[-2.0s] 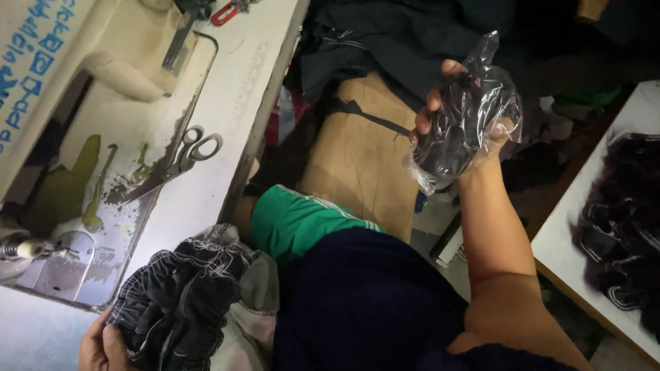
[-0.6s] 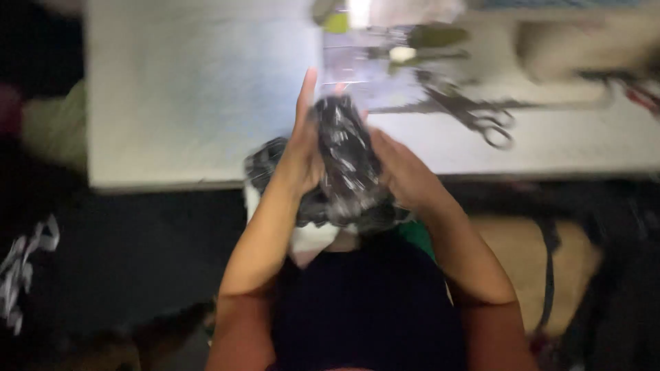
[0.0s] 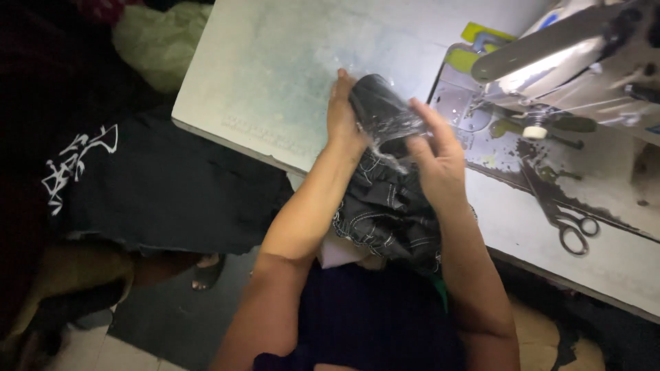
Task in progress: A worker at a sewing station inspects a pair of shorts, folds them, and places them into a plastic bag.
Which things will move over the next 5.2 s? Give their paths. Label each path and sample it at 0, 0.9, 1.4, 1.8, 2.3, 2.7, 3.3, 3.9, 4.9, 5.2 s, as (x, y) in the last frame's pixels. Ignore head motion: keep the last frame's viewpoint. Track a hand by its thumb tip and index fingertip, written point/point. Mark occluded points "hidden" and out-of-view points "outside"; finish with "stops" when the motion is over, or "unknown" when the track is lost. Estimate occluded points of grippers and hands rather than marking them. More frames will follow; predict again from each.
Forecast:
black thread cone in plastic wrap: (387, 115) (412, 106) (412, 106) (410, 103) (410, 102) (403, 103) (396, 84) (385, 92) (86, 175) (88, 178)
dark shorts with white stitching: (387, 214) (387, 214) (387, 214) (387, 214) (387, 214) (387, 214) (387, 214) (387, 214) (334, 238) (336, 228)
left hand: (343, 71)/(350, 83) (370, 71)/(387, 77) (368, 73)/(373, 73) (362, 72)/(372, 74) (358, 72)/(374, 68) (350, 76)/(359, 71) (408, 92)/(387, 66) (407, 92)/(398, 68) (108, 159)/(53, 172) (134, 182)/(73, 180)
right hand: (411, 139)/(414, 102) (438, 122)/(437, 99) (429, 143)/(420, 132) (429, 146)/(430, 102) (426, 151)/(420, 129) (416, 146)/(417, 123) (399, 136)/(400, 124) (420, 127)/(433, 110) (363, 169)/(363, 166) (365, 160)/(370, 159)

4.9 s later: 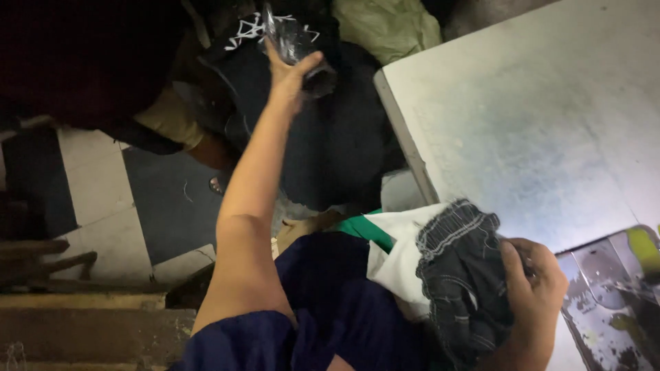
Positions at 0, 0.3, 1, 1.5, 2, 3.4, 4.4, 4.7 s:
black thread cone in plastic wrap: (299, 52) (278, 50) (277, 68) hidden hidden hidden hidden hidden
black thread cone in plastic wrap: hidden hidden hidden (509, 114) (509, 114) (511, 140) (508, 119) (509, 125)
left hand: (320, 55)/(275, 26) (293, 82)/(265, 41) (373, 91)/(379, 69) (507, 202)/(522, 199) (488, 181)/(498, 182) (490, 120)/(530, 133) (508, 156)/(516, 81) (502, 162)/(512, 104)

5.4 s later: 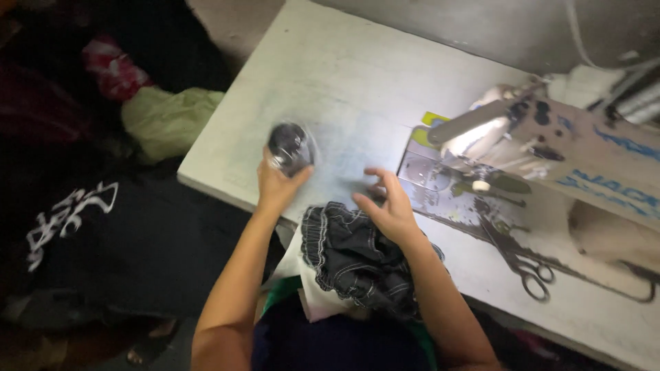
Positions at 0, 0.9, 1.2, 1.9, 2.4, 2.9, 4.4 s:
black thread cone in plastic wrap: (291, 148) (356, 178) (322, 204) (48, 204) (97, 236) stops
dark shorts with white stitching: (356, 260) (356, 260) (356, 260) (356, 260) (356, 260) (369, 272) (177, 270)
left hand: (317, 172)/(280, 141) (330, 203)/(312, 177) (326, 227)/(301, 172) (84, 203)/(7, 217) (130, 202)/(92, 192) (370, 259)/(366, 226) outside
right hand: (354, 198)/(367, 173) (348, 203)/(373, 164) (320, 227)/(336, 182) (323, 214)/(332, 173) (331, 197)/(342, 168) (407, 208)/(411, 192) (248, 356)/(256, 360)

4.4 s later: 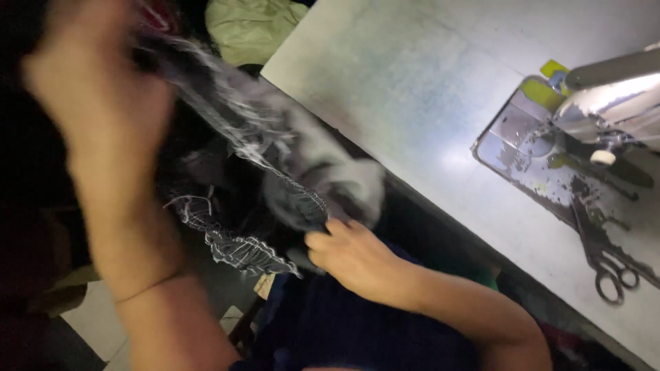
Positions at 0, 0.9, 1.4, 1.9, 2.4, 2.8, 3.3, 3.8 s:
dark shorts with white stitching: (273, 165) (434, 209) (448, 206) (455, 206) (458, 206) (458, 216) stops
left hand: (131, 67)/(151, 16) (462, 134)/(446, 146) (443, 127)/(438, 132) (467, 125)/(455, 133) (467, 124)/(448, 125) (486, 136)/(501, 142) (484, 92)/(485, 102) (509, 132)/(481, 132)
right hand: (322, 259)/(328, 265) (487, 207)/(493, 201) (525, 201)/(526, 206) (521, 191)/(526, 195) (519, 189)/(523, 191) (515, 188)/(520, 188) stops

